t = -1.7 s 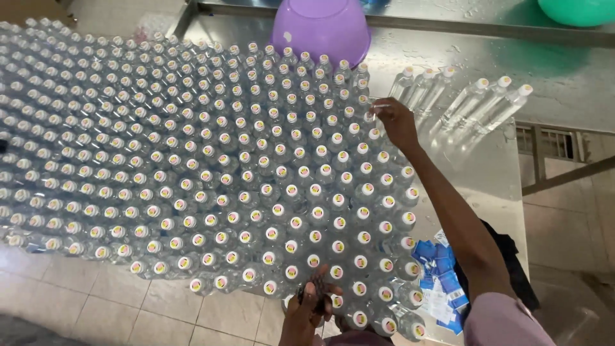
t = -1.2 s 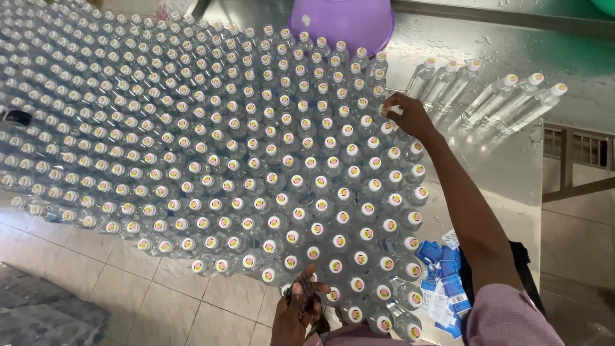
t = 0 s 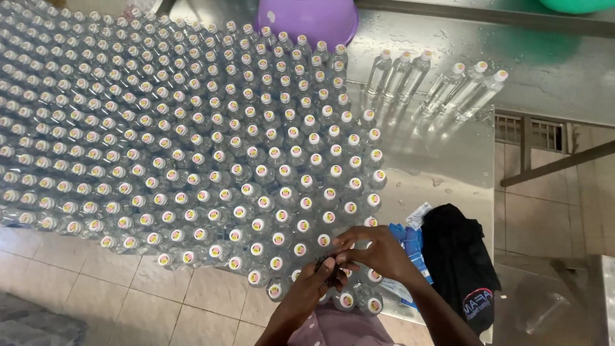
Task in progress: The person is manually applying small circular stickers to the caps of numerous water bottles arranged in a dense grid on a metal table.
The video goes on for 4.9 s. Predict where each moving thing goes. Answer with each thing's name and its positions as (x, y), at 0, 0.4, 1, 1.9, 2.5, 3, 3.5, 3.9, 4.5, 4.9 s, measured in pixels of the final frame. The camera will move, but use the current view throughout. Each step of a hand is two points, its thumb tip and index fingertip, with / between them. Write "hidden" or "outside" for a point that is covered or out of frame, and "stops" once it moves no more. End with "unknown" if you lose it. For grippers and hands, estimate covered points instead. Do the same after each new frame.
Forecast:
stack of clear printed cap seals: (332, 271) (315, 267) (292, 256) (295, 241) (301, 230) (304, 236) (279, 244) stops
clear plastic cap seal: hidden (357, 160) (367, 118) (370, 114) (365, 113) stops
clear plastic cap seal: hidden hidden hidden hidden hidden hidden (336, 98) (342, 111) stops
left hand: (331, 258)/(351, 265) (308, 250)/(327, 241) (284, 239)/(303, 230) (289, 224)/(306, 221) (293, 219)/(311, 216) (300, 223)/(319, 227) (268, 230)/(289, 222) (265, 231)/(286, 223) stops
right hand: (337, 256)/(334, 245) (364, 163)/(359, 159) (366, 115)/(372, 113) (367, 119)/(364, 109) (321, 188)/(314, 171) (305, 218)/(301, 211) (344, 103)/(337, 96) (351, 114)/(347, 112) (349, 121)/(348, 121) (350, 122)/(344, 104)

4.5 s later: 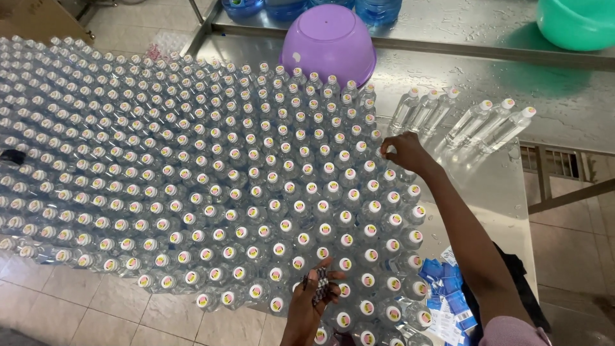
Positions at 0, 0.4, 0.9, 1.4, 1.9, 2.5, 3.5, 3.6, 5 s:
stack of clear printed cap seals: (322, 285) (324, 285) (327, 280) (340, 278) (319, 273) (311, 280) (324, 287) (343, 289) (316, 296)
clear plastic cap seal: hidden hidden hidden hidden (347, 152) (361, 146) (360, 147) (360, 147) hidden
left hand: (312, 270)/(329, 260) (313, 270)/(330, 260) (316, 266)/(333, 257) (334, 265)/(354, 269) (308, 263)/(326, 252) (299, 268)/(318, 259) (316, 278)/(333, 268) (335, 282)/(353, 280) (304, 286)/(322, 272)
right hand: (384, 157)/(383, 156) (385, 157)/(379, 140) (378, 165)/(371, 153) (343, 261)/(337, 254) (353, 157)/(347, 149) (361, 149)/(363, 143) (353, 223)/(343, 207) (349, 284)/(340, 270) (344, 149)/(340, 146)

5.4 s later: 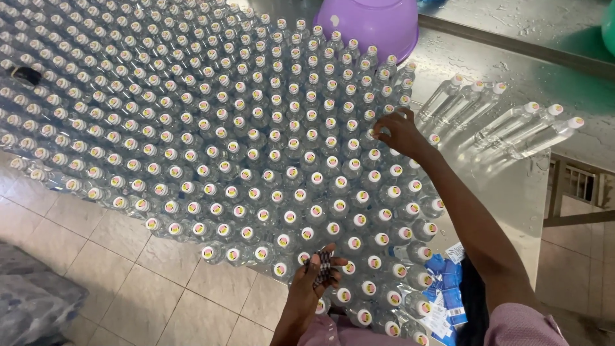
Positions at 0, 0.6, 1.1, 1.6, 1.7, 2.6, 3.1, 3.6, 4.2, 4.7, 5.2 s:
stack of clear printed cap seals: (324, 267) (322, 265) (321, 265) (319, 265) (318, 265) (349, 252) (364, 263) (376, 266) (387, 283) (368, 281) (365, 277)
left hand: (315, 256)/(333, 246) (313, 253)/(331, 244) (312, 252)/(330, 243) (309, 252)/(327, 243) (309, 253)/(326, 243) (337, 241)/(359, 235) (357, 253)/(376, 248) (370, 256)/(387, 251) (385, 273)/(402, 285) (364, 267)/(380, 262) (360, 265)/(376, 260)
right hand: (375, 137)/(376, 137) (378, 141)/(374, 136) (375, 142)/(367, 133) (382, 139)/(364, 133) (381, 138)/(364, 134) (371, 231)/(368, 216) (443, 210)/(460, 195) (450, 227)/(460, 215) (395, 282)/(395, 265) (454, 165)/(456, 160) (444, 164)/(449, 157)

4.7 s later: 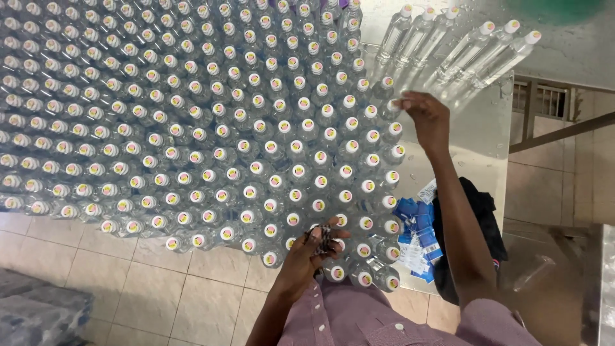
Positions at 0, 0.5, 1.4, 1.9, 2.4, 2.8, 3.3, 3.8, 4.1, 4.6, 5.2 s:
stack of clear printed cap seals: (325, 240) (322, 237) (322, 236) (325, 234) (334, 238) (326, 235) (330, 233) (317, 230) (308, 230) (308, 230) (320, 224)
clear plastic cap seal: hidden hidden hidden hidden hidden hidden hidden (337, 153) (365, 102) (369, 108) (360, 109)
left hand: (316, 228)/(337, 219) (313, 227)/(333, 218) (312, 224)/(332, 217) (317, 222)/(335, 212) (326, 225)/(345, 216) (317, 225)/(335, 214) (326, 221)/(344, 221) (308, 217)/(328, 208) (297, 218)/(320, 208) (298, 218)/(320, 209) (310, 212)/(331, 207)
right hand: (402, 106)/(403, 100) (395, 106)/(399, 98) (393, 111)/(392, 93) (398, 120)/(399, 103) (393, 111)/(404, 77) (389, 119)/(395, 93) (331, 225)/(328, 214) (348, 160)/(339, 149) (367, 99)/(361, 93) (372, 118)/(376, 116) (325, 214)/(323, 198)

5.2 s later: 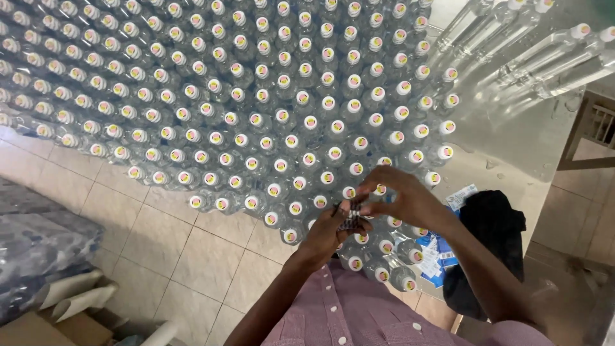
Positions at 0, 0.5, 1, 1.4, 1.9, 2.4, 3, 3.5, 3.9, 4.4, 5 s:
stack of clear printed cap seals: (353, 216) (351, 219) (331, 216) (328, 215) (328, 216) (350, 225) (335, 223) (321, 221) stops
clear plastic cap seal: hidden hidden (402, 71) (406, 88) (405, 87) (404, 89) (404, 89) hidden hidden hidden hidden
clear plastic cap seal: hidden hidden hidden hidden hidden hidden (365, 144) (377, 93) stops
left hand: (346, 202)/(366, 200) (346, 206)/(369, 206) (321, 205)/(344, 199) (318, 205)/(339, 198) (319, 206)/(339, 199) (347, 212)/(370, 210) (327, 213)/(349, 206) (311, 210)/(333, 203) stops
right hand: (362, 208)/(364, 191) (364, 203)/(358, 188) (406, 74)/(397, 67) (406, 94)/(407, 92) (410, 100)/(409, 89) (356, 220)/(350, 204) (372, 146)/(367, 131) (380, 95)/(382, 87) (384, 98)/(382, 100) (385, 101)/(384, 102) (382, 103)/(373, 88)

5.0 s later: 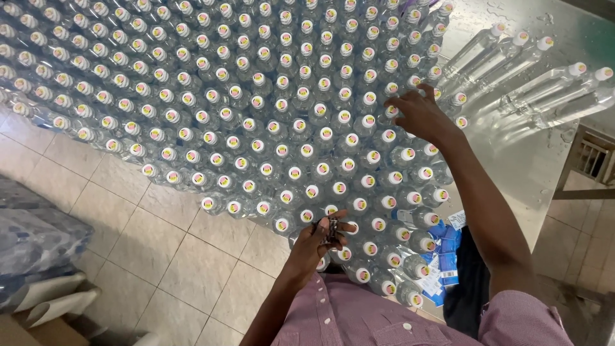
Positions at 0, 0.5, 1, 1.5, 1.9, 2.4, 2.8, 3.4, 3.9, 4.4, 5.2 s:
stack of clear printed cap seals: (332, 231) (353, 234) (330, 216) (254, 191) (251, 179) (257, 171) (262, 172) (264, 176) (267, 179) (290, 188) (275, 179)
clear plastic cap seal: hidden hidden (340, 189) (352, 79) (355, 76) (356, 78) (355, 86) (357, 87) (352, 84) stops
left hand: (325, 219)/(343, 211) (348, 225)/(368, 224) (325, 206)/(347, 212) (245, 177)/(277, 179) (240, 164)/(273, 168) (249, 157)/(280, 162) (252, 157)/(282, 162) (256, 161)/(285, 164) (259, 167)/(287, 168) (287, 176)/(305, 187) (268, 165)/(293, 167)
right hand: (394, 121)/(386, 106) (356, 231)/(353, 217) (354, 196)/(351, 184) (368, 85)/(365, 78) (370, 83)/(369, 78) (375, 88)/(370, 79) (369, 100)/(368, 100) (373, 105)/(367, 86) (359, 105)/(382, 70) (286, 184)/(287, 165) (338, 117)/(332, 105)

